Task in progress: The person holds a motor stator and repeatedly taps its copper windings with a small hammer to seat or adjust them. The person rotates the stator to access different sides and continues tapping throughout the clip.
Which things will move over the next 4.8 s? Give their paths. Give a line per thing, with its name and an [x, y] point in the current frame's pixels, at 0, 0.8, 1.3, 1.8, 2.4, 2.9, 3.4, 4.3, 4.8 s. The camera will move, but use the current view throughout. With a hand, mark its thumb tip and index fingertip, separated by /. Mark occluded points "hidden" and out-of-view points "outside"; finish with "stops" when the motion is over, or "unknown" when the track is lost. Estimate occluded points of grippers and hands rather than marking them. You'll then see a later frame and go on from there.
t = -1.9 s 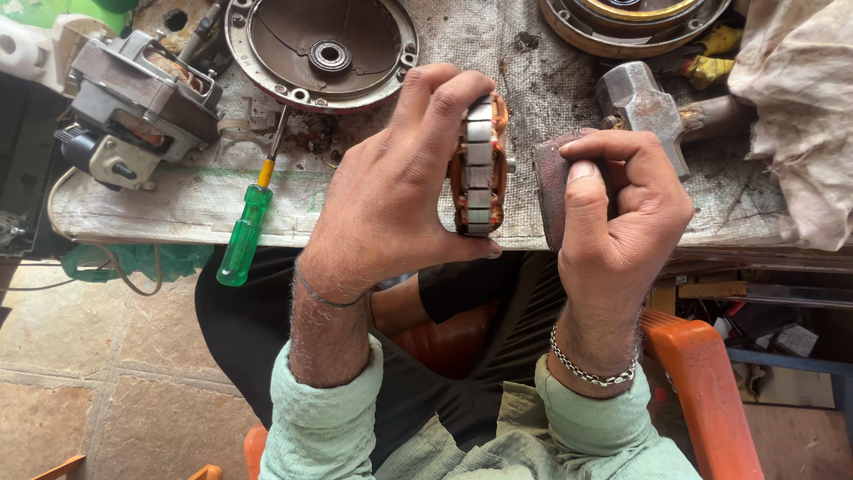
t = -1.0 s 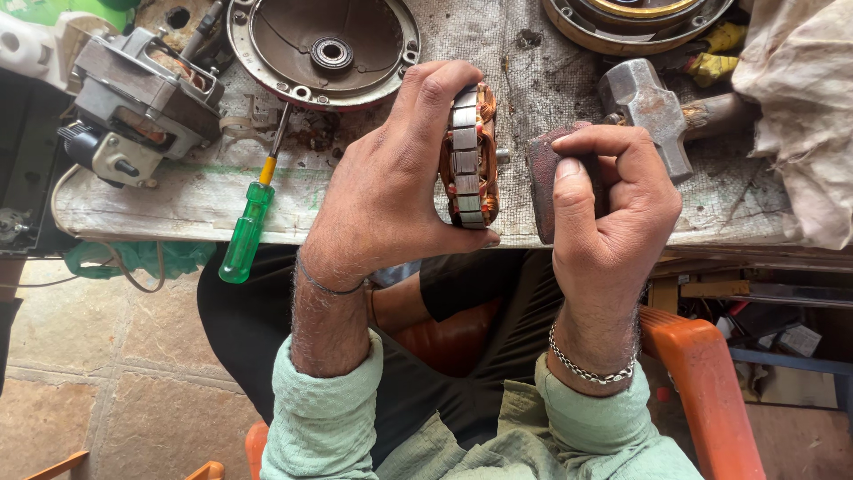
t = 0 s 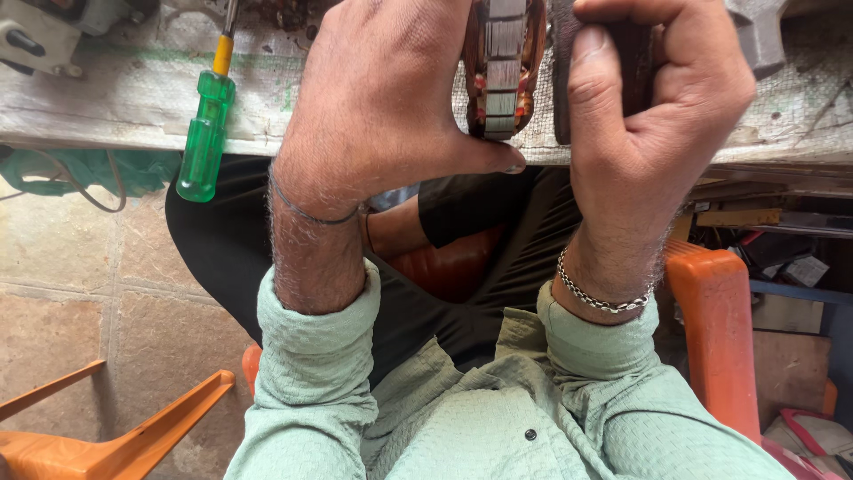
motor stator with copper windings: [504, 56] [517, 47] [501, 69] [497, 80] [501, 68] [511, 67] [521, 67] [507, 45] [501, 29]
folded dark brown sandpaper: [593, 67] [590, 79] [571, 93] [560, 99] [557, 70] [572, 57] [579, 55] [568, 40] [560, 20]
left hand: [502, 164]/outside [514, 157]/outside [509, 168]/outside [502, 165]/outside [503, 148]/outside [503, 141]/outside [507, 144]/outside [507, 130]/outside [502, 115]/outside
right hand: [598, 38]/[588, 36] [565, 52]/[562, 27] [539, 63]/[540, 38] [531, 74]/[533, 49] [530, 47]/[535, 19] [543, 35]/[544, 18] [551, 26]/[549, 11] [535, 13]/[536, 0] outside

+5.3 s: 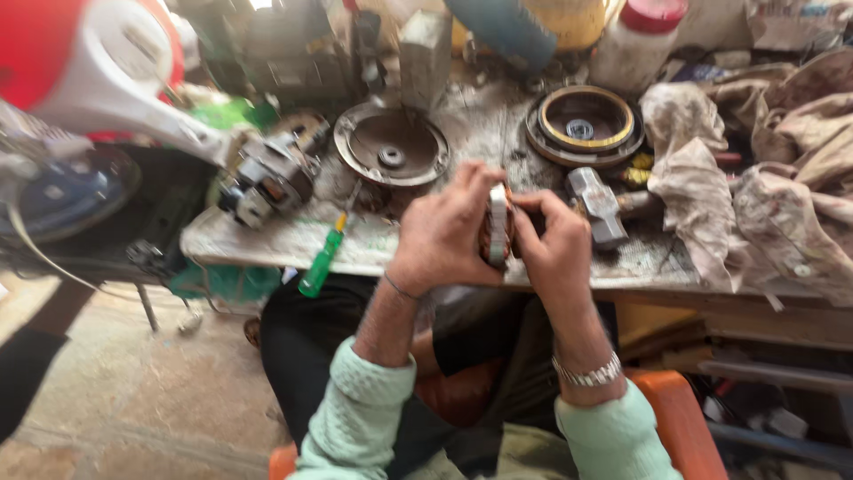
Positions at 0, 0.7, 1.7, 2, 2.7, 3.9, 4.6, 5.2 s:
folded dark brown sandpaper: [532, 223] [533, 243] [535, 245] [542, 249] [538, 233] [578, 248] [586, 244] [573, 240]
left hand: [502, 272]/[500, 175] [504, 276]/[501, 178] [502, 282]/[502, 179] [502, 282]/[504, 180] [502, 284]/[506, 179] [528, 280]/[499, 165] [504, 281]/[502, 167] [503, 274]/[491, 168]
right hand: [513, 209]/[511, 204] [512, 220]/[513, 205] [511, 226]/[508, 216] [514, 228]/[512, 216] [519, 219]/[518, 205] [565, 235]/[568, 230] [580, 225]/[583, 214] [554, 232]/[562, 217]

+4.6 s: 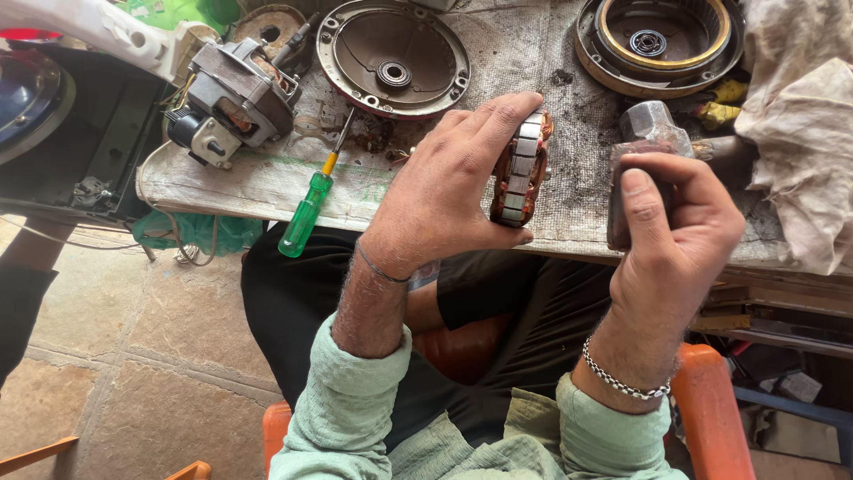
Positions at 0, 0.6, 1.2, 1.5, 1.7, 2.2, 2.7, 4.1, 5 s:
motor stator with copper windings: [521, 169] [516, 165] [505, 173] [520, 179] [523, 180] [528, 180] [527, 182] [530, 183] [547, 176]
folded dark brown sandpaper: [632, 197] [614, 192] [560, 187] [569, 186] [571, 192] [570, 187] [569, 186] [681, 168] [703, 169]
left hand: [523, 236]/[537, 93] [523, 228]/[523, 95] [522, 250]/[521, 94] [524, 235]/[536, 107] [525, 232]/[537, 108] [527, 230]/[539, 108] [523, 234]/[538, 107] [553, 283]/[550, 113] [580, 185]/[554, 143]
right hand: [627, 174]/[633, 160] [592, 180]/[604, 162] [541, 178]/[544, 164] [545, 172]/[545, 160] [544, 172]/[541, 163] [549, 169]/[546, 153] [549, 173]/[547, 154] [662, 161]/[654, 144] [674, 171]/[689, 160]

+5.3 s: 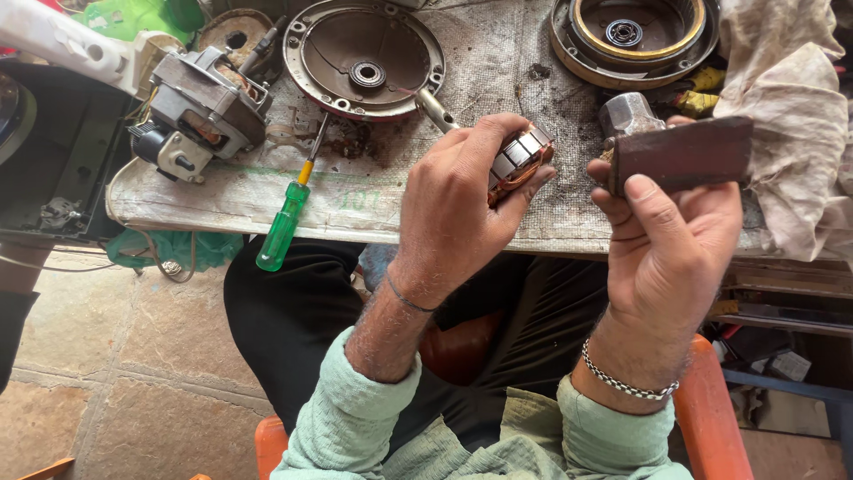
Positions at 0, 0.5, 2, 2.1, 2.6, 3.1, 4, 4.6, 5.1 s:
motor stator with copper windings: [517, 161] [520, 165] [547, 178] [547, 177] [548, 178] [548, 176] [548, 172] [553, 178] [556, 175]
folded dark brown sandpaper: [681, 156] [665, 146] [660, 170] [656, 175] [655, 174] [655, 174] [649, 168] [609, 200] [611, 192]
left hand: [552, 173]/[524, 127] [554, 182]/[530, 130] [578, 194]/[561, 135] [577, 194]/[561, 135] [575, 193]/[561, 136] [574, 193]/[561, 135] [572, 186]/[559, 129] [565, 188]/[559, 134] [565, 184]/[557, 132]
right hand: [652, 171]/[674, 135] [687, 171]/[662, 125] [662, 173]/[700, 159] [656, 176]/[694, 168] [655, 173]/[715, 116] [655, 170]/[712, 113] [652, 171]/[719, 155] [565, 190]/[592, 166] [570, 182]/[596, 157]

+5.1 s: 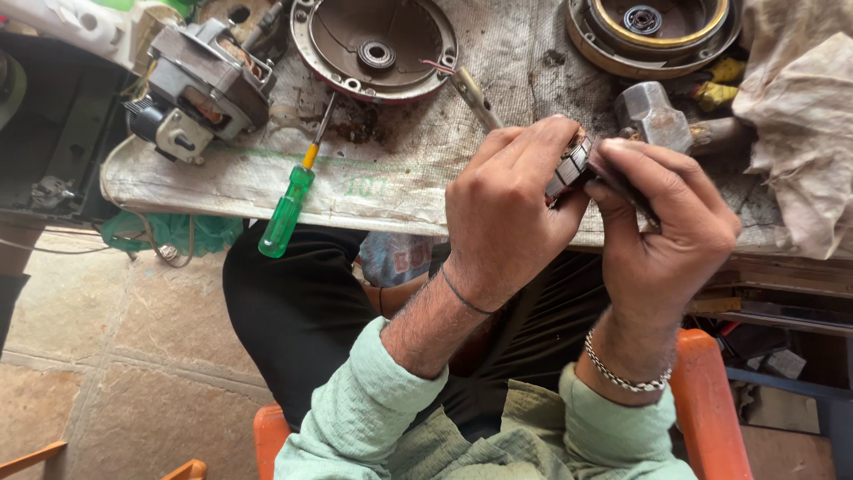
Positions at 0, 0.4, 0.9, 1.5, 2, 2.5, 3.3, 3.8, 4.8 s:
motor stator with copper windings: [565, 167] [555, 163] [576, 170] [585, 178] [587, 180] [589, 184] [592, 188] [591, 190] [584, 194]
folded dark brown sandpaper: [622, 185] [636, 180] [586, 197] hidden hidden [612, 212] [616, 210] [618, 208] hidden
left hand: [574, 176]/[569, 122] [578, 167]/[563, 119] [578, 176]/[577, 120] [585, 178]/[586, 133] [582, 184]/[587, 134] [584, 189]/[590, 140] stops
right hand: [581, 174]/[609, 148] [605, 168]/[593, 145] [596, 185]/[592, 169] [619, 199]/[597, 186] [625, 197]/[600, 183] [626, 199]/[604, 183] [622, 187]/[614, 176] [617, 200]/[608, 190] [615, 192]/[600, 184]

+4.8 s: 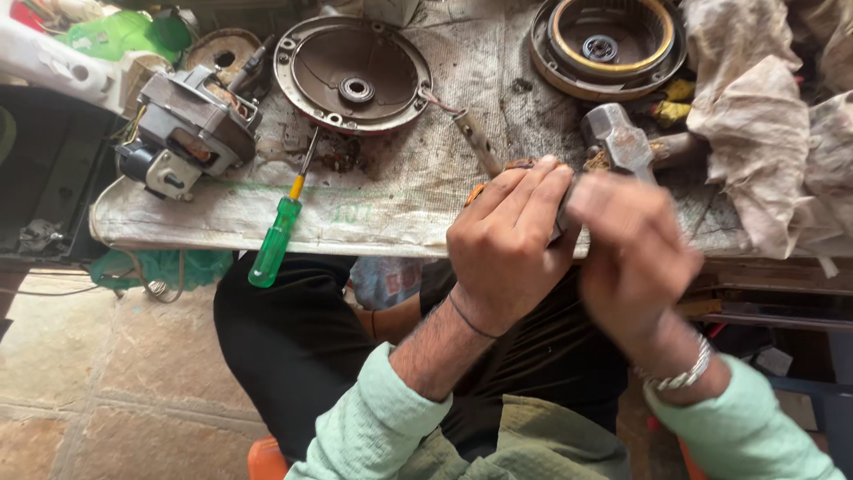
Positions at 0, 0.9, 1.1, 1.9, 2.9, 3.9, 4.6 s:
motor stator with copper windings: [561, 209] [551, 212] [550, 212] [544, 206] [538, 213] [527, 217] [542, 224]
left hand: [561, 205]/[562, 165] [553, 207]/[551, 162] [556, 207]/[552, 163] [553, 207]/[546, 162] [549, 211]/[545, 169] [550, 219]/[540, 184] [554, 233]/[550, 168]

